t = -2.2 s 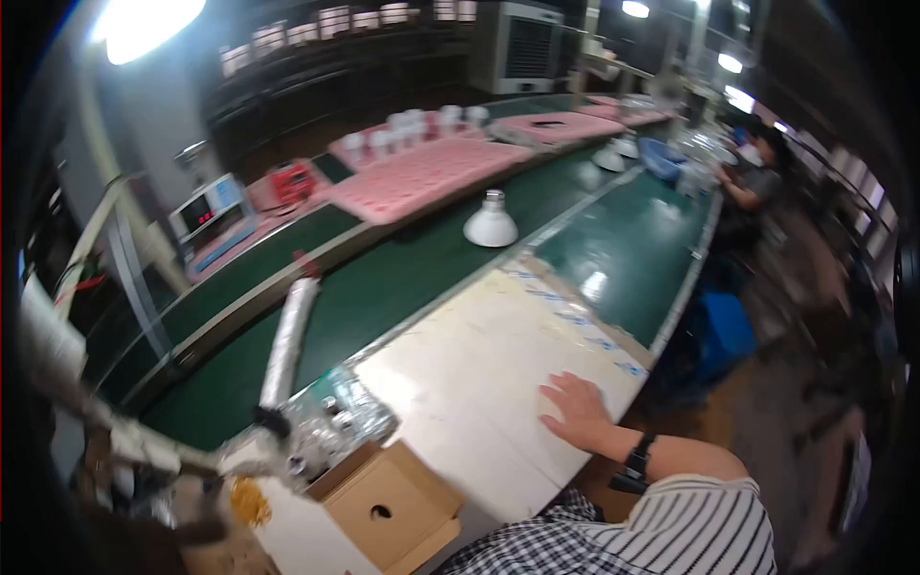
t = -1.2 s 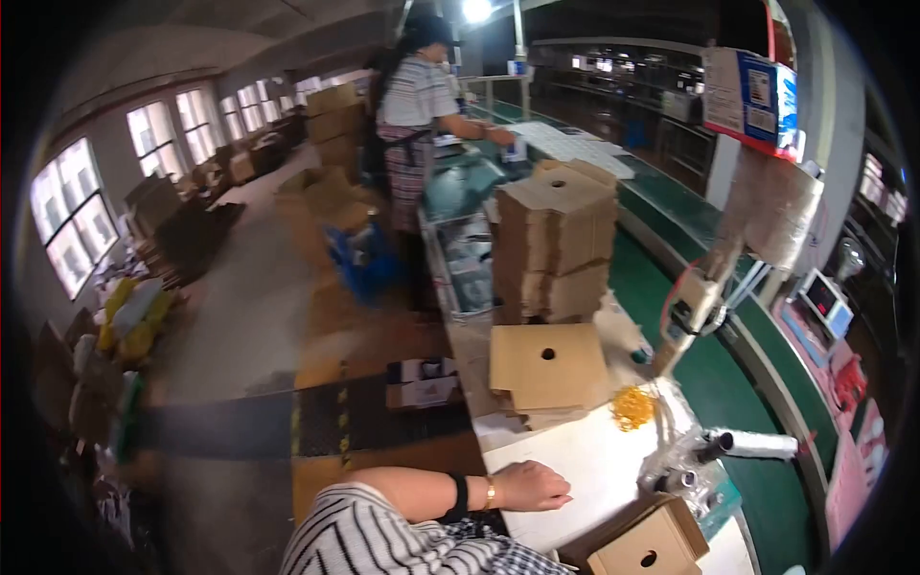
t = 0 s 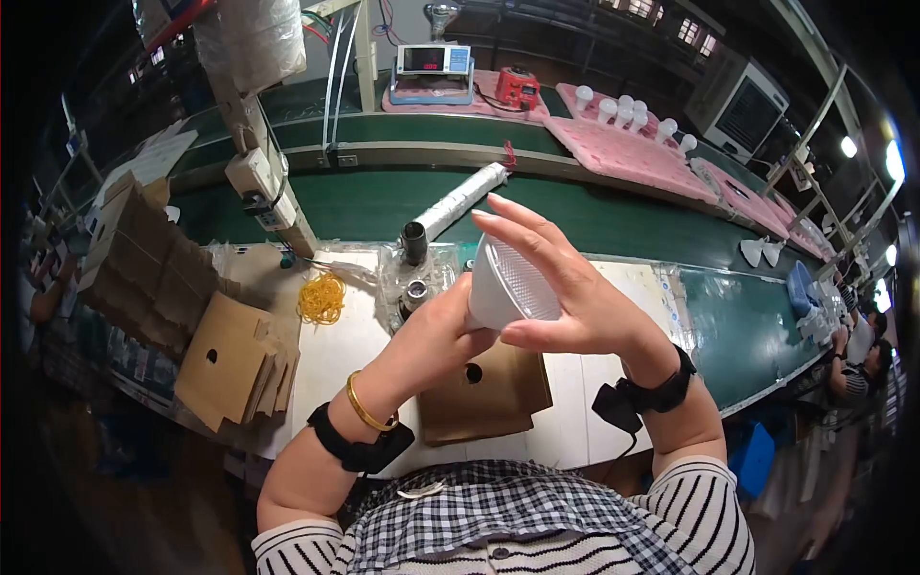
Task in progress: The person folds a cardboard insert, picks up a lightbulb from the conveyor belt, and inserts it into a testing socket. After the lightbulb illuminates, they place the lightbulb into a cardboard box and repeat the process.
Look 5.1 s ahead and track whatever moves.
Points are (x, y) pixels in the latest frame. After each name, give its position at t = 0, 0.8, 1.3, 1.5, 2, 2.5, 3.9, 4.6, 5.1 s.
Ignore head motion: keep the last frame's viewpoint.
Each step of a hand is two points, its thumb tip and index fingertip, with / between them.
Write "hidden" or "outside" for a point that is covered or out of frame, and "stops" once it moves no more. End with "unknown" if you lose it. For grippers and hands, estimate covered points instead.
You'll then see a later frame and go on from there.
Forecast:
white reflector lightbulb: (506, 285) (479, 246) (476, 246) (475, 247) (487, 240) (561, 222) (312, 207) stops
cardboard insert with hole: (482, 385) (477, 367) (475, 366) (475, 364) (470, 344) (475, 244) (254, 175) stops
left hand: (493, 326)/(487, 283) (490, 420)/(477, 409) (485, 423)/(474, 411) (485, 424)/(476, 412) (468, 391)/(454, 385) (462, 232)/(477, 226) unknown
right hand: (506, 342)/(485, 217) (469, 275)/(462, 215) (465, 276)/(457, 218) (464, 276)/(454, 218) (475, 272)/(471, 214) (604, 216)/(573, 169) unknown

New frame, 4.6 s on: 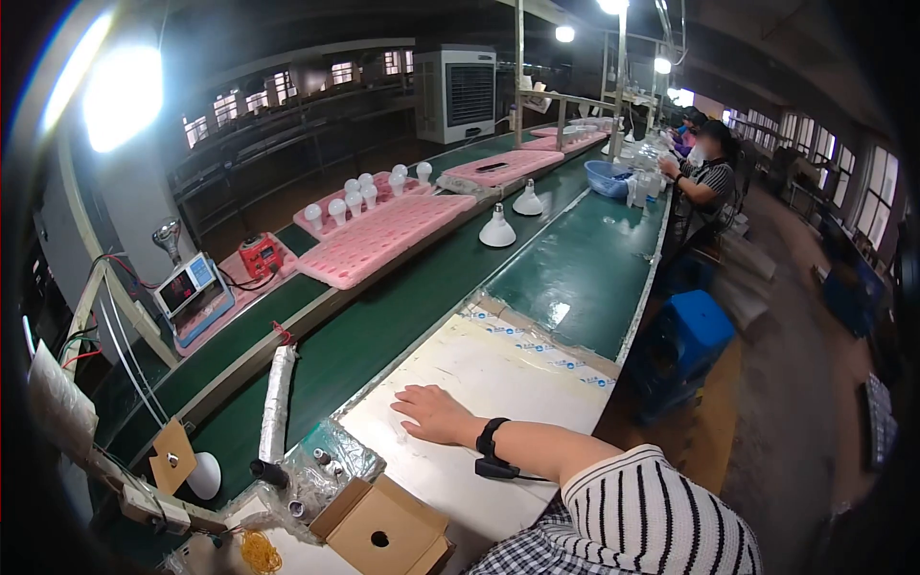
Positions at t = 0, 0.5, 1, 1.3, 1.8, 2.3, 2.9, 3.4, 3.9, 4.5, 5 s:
white reflector lightbulb: (497, 230) (497, 230) (497, 230) (497, 230) (497, 230) (497, 230) (497, 230) (497, 230) (424, 266) (263, 526) (207, 571)

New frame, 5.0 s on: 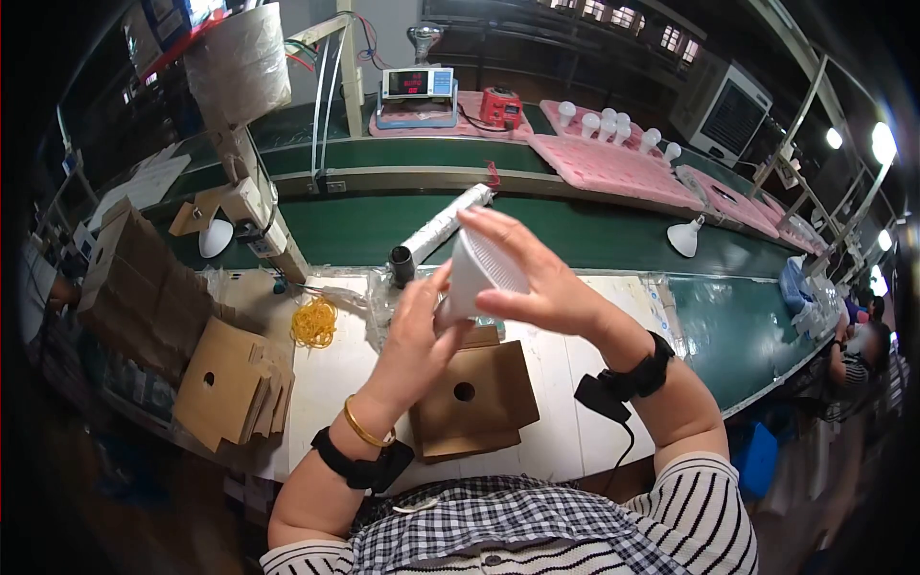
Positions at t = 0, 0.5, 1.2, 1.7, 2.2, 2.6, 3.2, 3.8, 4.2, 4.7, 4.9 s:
white reflector lightbulb: (479, 276) (456, 264) (456, 258) (464, 263) (590, 232) (572, 205) (366, 235) (221, 256) stops
white reflector lightbulb: (684, 237) (684, 237) (684, 237) (684, 237) (684, 237) (684, 237) (625, 231) (507, 252) (484, 247) (467, 268) (466, 271)
cardboard insert with hole: (470, 392) (468, 387) (465, 383) (468, 371) (467, 246) (476, 207) (359, 199) (211, 222) stops
left hand: (462, 326)/(449, 271) (485, 452)/(471, 421) (476, 433)/(468, 423) (469, 416)/(463, 406) (461, 240)/(482, 236) (506, 207)/(500, 187) (372, 187)/(374, 177) (506, 295)/(493, 247) (445, 328)/(440, 301) (474, 453)/(459, 426) (472, 437)/(460, 425)
right hand: (476, 315)/(465, 218) (455, 299)/(445, 242) (452, 293)/(443, 240) (455, 294)/(449, 240) (595, 233)/(581, 195) (592, 201)/(582, 177) (632, 214)/(634, 203) (531, 276)/(506, 195) (472, 284)/(465, 221) (457, 301)/(443, 248) (457, 298)/(443, 244)

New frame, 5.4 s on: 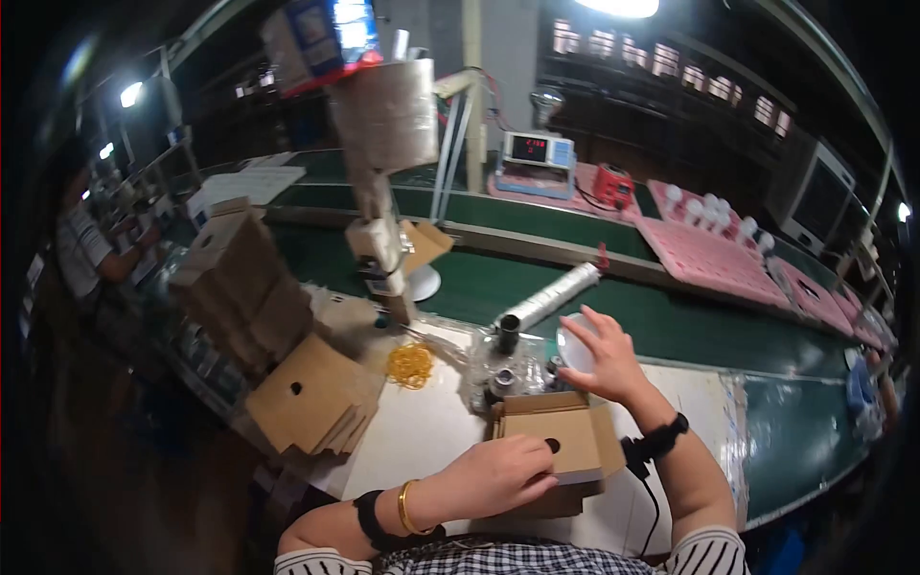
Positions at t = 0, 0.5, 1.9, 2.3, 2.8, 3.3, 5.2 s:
white reflector lightbulb: (576, 346) (662, 327) (444, 280) stops
cardboard insert with hole: (556, 441) (586, 325) (430, 255) stops
left hand: (546, 478)/(542, 469) (573, 337)/(593, 332) (430, 413)/(429, 408) (402, 479)/(392, 485) stops
right hand: (565, 374)/(568, 320) (705, 328)/(675, 294) (621, 391)/(628, 372) (627, 386)/(632, 369) stops

